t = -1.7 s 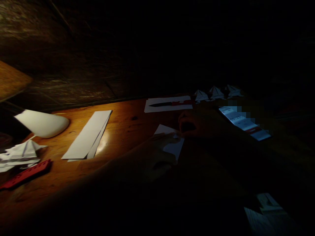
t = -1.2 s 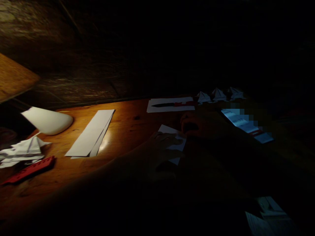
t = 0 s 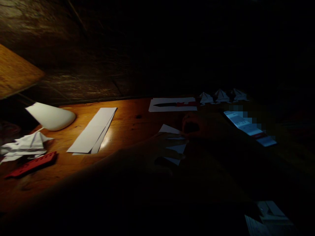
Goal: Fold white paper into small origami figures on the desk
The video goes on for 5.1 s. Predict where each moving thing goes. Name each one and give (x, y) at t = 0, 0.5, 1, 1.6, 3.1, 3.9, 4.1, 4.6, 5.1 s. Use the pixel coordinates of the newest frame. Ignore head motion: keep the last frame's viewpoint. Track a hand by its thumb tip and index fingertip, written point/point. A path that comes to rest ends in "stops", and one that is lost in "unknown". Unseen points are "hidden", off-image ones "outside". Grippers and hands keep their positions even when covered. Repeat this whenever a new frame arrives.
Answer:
white sheet of origami paper: (174, 144) (174, 143) (174, 146) (172, 150) hidden (168, 151) (169, 149) (173, 145) (171, 145)
left hand: (171, 174)/(182, 162) (178, 163)/(185, 159) (179, 164)/(178, 137) (179, 164)/(175, 139) (170, 160)/(176, 133) (167, 145)/(172, 134) (162, 139)/(168, 134) (163, 153)/(171, 134) (163, 157)/(171, 134)
right hand: (182, 136)/(184, 133) (184, 135)/(184, 133) (181, 135)/(184, 132) (179, 138)/(182, 138) (180, 140)/(179, 142) (180, 145)/(181, 142) (181, 143)/(180, 137) (184, 142)/(178, 131) (189, 151)/(178, 131)

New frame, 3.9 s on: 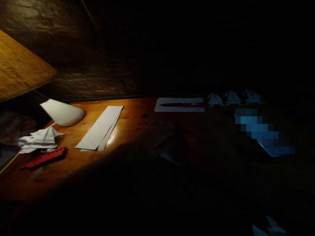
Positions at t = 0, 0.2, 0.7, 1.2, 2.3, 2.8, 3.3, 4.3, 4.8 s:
white sheet of origami paper: (173, 152) (174, 150) (178, 146) (176, 146) (181, 144) (179, 142) (175, 136) (180, 139) (185, 138)
left hand: (172, 146)/(178, 135) (168, 140)/(174, 135) (167, 154)/(176, 135) (167, 159)/(177, 135) (167, 128)/(163, 131) (163, 127)/(159, 131) (167, 127)/(166, 120) (164, 125)/(171, 126) (169, 141)/(172, 127)
right hand: (185, 147)/(186, 144) (187, 145)/(186, 139) (190, 145)/(183, 133) (194, 154)/(184, 133) (187, 128)/(189, 130) (189, 121)/(189, 126) (190, 122)/(187, 118) (191, 120)/(191, 126) (192, 115)/(194, 123)

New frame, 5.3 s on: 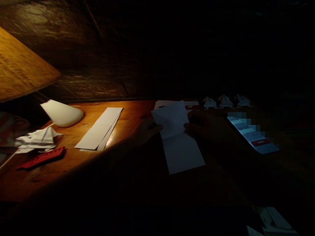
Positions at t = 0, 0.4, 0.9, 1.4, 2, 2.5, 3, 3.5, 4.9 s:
white sheet of origami paper: (177, 137) (179, 144) (185, 146) (187, 153) (188, 157) stops
left hand: (167, 127)/(166, 125) (167, 129)/(168, 119) (177, 157)/(187, 142) (176, 162)/(186, 142) (171, 149)/(174, 137) (170, 149)/(175, 139) (170, 150)/(174, 141) (169, 149)/(173, 141) (169, 143)/(177, 134)
right hand: (185, 125)/(186, 123) (184, 124)/(184, 122) (185, 125)/(187, 120) (183, 129)/(182, 128) (179, 137)/(178, 135) (180, 140)/(176, 140) stops

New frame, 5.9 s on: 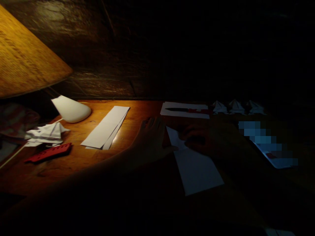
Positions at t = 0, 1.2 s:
right hand: (186, 144)/(182, 141) (188, 143)/(175, 135)

